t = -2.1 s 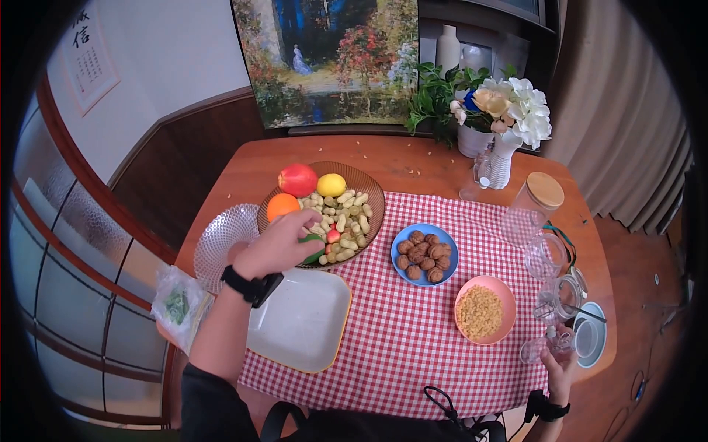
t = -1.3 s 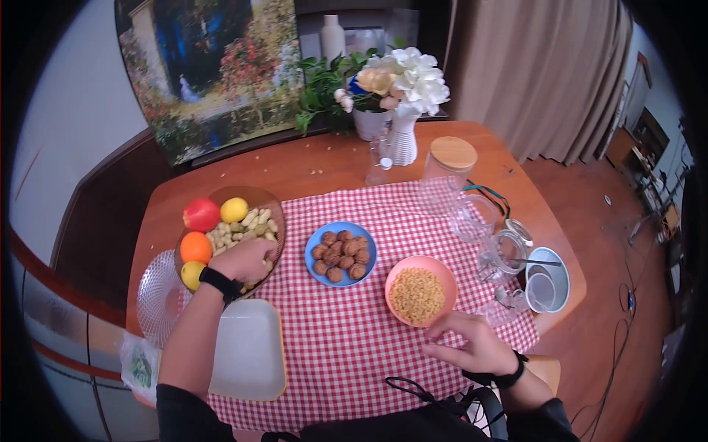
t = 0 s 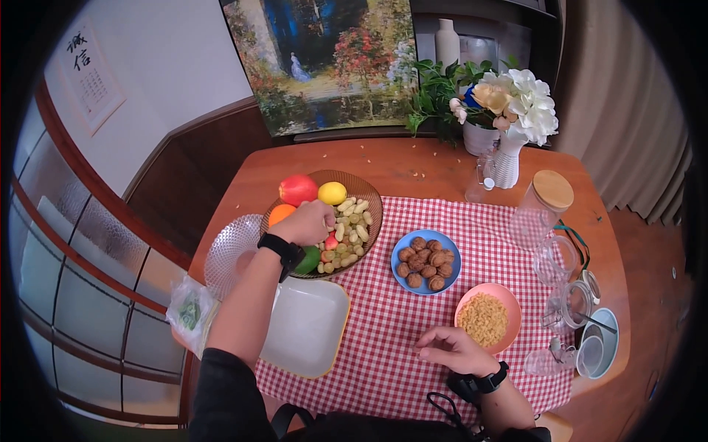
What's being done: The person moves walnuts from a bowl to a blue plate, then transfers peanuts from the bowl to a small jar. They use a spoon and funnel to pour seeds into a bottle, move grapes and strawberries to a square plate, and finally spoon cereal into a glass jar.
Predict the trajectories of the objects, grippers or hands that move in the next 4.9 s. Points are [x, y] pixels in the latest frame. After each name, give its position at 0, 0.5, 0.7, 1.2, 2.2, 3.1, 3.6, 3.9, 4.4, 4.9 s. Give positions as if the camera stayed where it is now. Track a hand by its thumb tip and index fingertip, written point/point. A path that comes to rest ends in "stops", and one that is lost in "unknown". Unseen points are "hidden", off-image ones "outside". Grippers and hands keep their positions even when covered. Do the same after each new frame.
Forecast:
small clear round jar: [554, 260] [554, 260] [554, 260] [554, 260] [554, 260] [554, 260] [554, 260] [558, 265] [555, 261] [501, 266]
handful of peanuts: hidden hidden hidden hidden [366, 230] [530, 262] [568, 252] [560, 258] [562, 258] [511, 265]
left hand: [322, 232]/[331, 226] [342, 238]/[341, 221] [347, 249]/[350, 227] [359, 249]/[368, 224] [368, 245]/[370, 235] [549, 272]/[550, 262] [578, 253]/[579, 252] [565, 260]/[565, 257] [559, 272]/[559, 266] [505, 307]/[505, 290]

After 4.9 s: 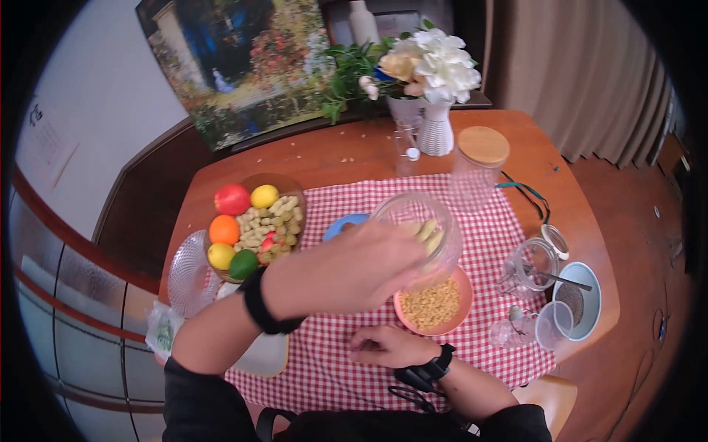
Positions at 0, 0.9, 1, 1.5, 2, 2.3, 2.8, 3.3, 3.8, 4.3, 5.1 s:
small clear round jar: [416, 239] [352, 313] [351, 313] [350, 319] [350, 321] [350, 321] [348, 320] [346, 320] [353, 316] [350, 320] [347, 320]
handful of peanuts: [427, 235] [335, 307] [335, 309] [335, 317] [335, 317] [335, 317] [335, 317] [335, 317] hidden hidden hidden
handful of peanuts: hidden hidden hidden hidden hidden hidden [289, 197] [295, 259] hidden hidden hidden
left hand: [411, 284]/[409, 265] [332, 342]/[333, 333] [323, 344]/[327, 326] [263, 225]/[269, 206] [294, 207]/[293, 195] [290, 213]/[288, 203] [284, 203]/[287, 200] [299, 265]/[306, 260] [345, 328]/[347, 323] [273, 215]/[275, 201] [291, 215]/[288, 205]
right hand: [354, 358]/[354, 351] [352, 349]/[364, 295] [352, 349]/[362, 296] [353, 350]/[361, 300] stops

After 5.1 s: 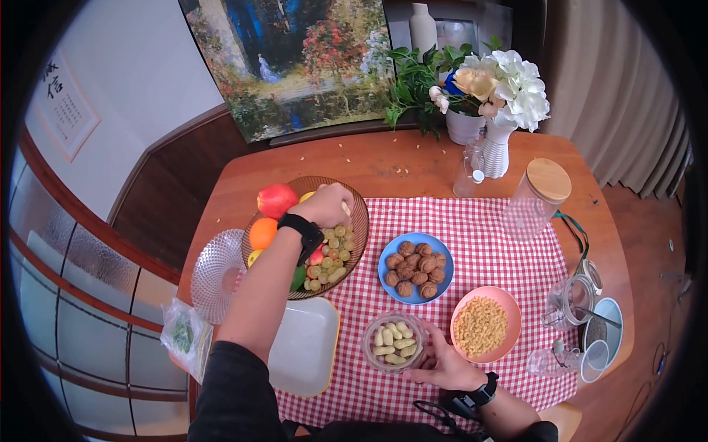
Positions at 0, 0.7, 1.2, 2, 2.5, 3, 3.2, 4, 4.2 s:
handful of peanuts: [345, 208] [412, 354] hidden hidden hidden hidden hidden hidden hidden
handful of peanuts: hidden hidden hidden hidden [312, 239] [302, 236] [365, 304] [401, 351] hidden
left hand: [347, 228]/[344, 216] [402, 360]/[404, 353] [309, 248]/[311, 236] [305, 265]/[314, 244] [297, 264]/[303, 250] [307, 249]/[311, 240] [368, 319]/[378, 309] [395, 354]/[410, 341] [321, 253]/[324, 240]

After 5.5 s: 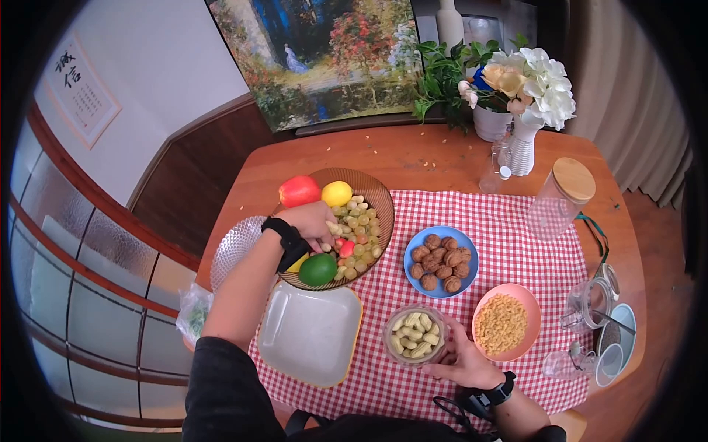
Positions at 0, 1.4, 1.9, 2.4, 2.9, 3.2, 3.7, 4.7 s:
green lime: [317, 270] [317, 270] [317, 270] [317, 270] [317, 270] [317, 270] [317, 270] [215, 274]
handful of peanuts: [333, 231] [409, 336] hidden hidden hidden hidden hidden hidden
single peanut in shell: hidden hidden [340, 261] [358, 252] [358, 244] [368, 299] hidden hidden
left hand: [332, 246]/[337, 237] [411, 342]/[431, 322] [296, 293]/[299, 283] [281, 278]/[277, 261] [268, 275]/[263, 259] [275, 277]/[268, 258] [282, 278]/[274, 258] [242, 272]/[235, 264]
right hand: [428, 371]/[443, 318] [428, 369]/[442, 316] [448, 366]/[463, 323] [368, 253]/[383, 240] [370, 245]/[384, 237] [396, 310]/[401, 297] [410, 334]/[421, 328] [430, 382]/[439, 361]

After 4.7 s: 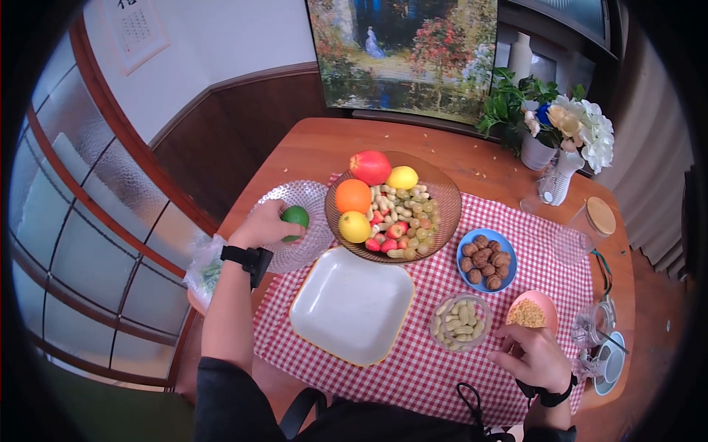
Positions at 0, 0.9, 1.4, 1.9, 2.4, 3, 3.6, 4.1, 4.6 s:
yellow lemon: [354, 227] [354, 227] [356, 225] [263, 223] [276, 239] hidden hidden [285, 208] [285, 208]
orange: [353, 197] [353, 197] [353, 197] [353, 197] [353, 197] [352, 197] [327, 186] [281, 234] [274, 225]
left hand: [305, 230]/[293, 221] [329, 202]/[316, 190] [356, 237]/[342, 217] [268, 229]/[249, 222] [278, 240]/[261, 235] [349, 199]/[329, 183] [337, 196]/[320, 171] [288, 247]/[275, 217] [298, 217]/[284, 191]
right hand: [493, 357]/[501, 339] [485, 361]/[495, 341] [487, 363]/[497, 343] [484, 368]/[492, 347] [484, 369]/[492, 348] [487, 367]/[496, 347] [497, 369]/[508, 352] [497, 369]/[506, 350] unknown

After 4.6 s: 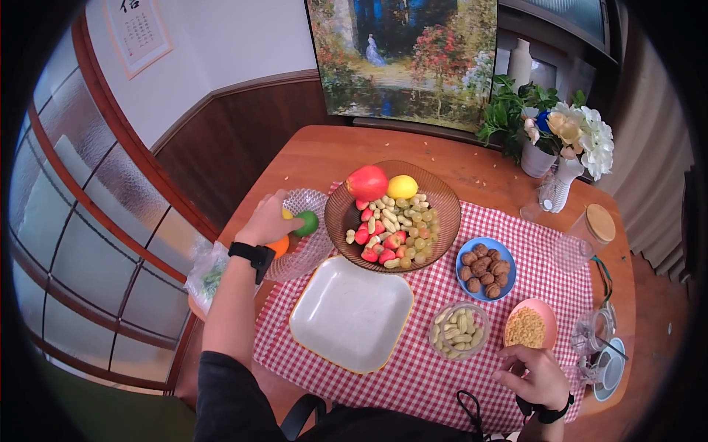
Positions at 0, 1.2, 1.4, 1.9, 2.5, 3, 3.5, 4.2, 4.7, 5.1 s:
red pomegranate: [367, 183] [296, 216] [292, 255] [291, 247] stops
small yellow lemon: [402, 188] [402, 188] [402, 188] [402, 188] [406, 186] [374, 173] [264, 251] [265, 259] stops
left hand: [298, 226]/[284, 200] [304, 234]/[289, 194] [297, 276]/[288, 235] [290, 249]/[281, 211] [404, 197]/[398, 179] [378, 187]/[368, 169] [272, 267]/[261, 244] [377, 238]/[380, 228] [376, 251]/[376, 243] [387, 251]/[386, 236]

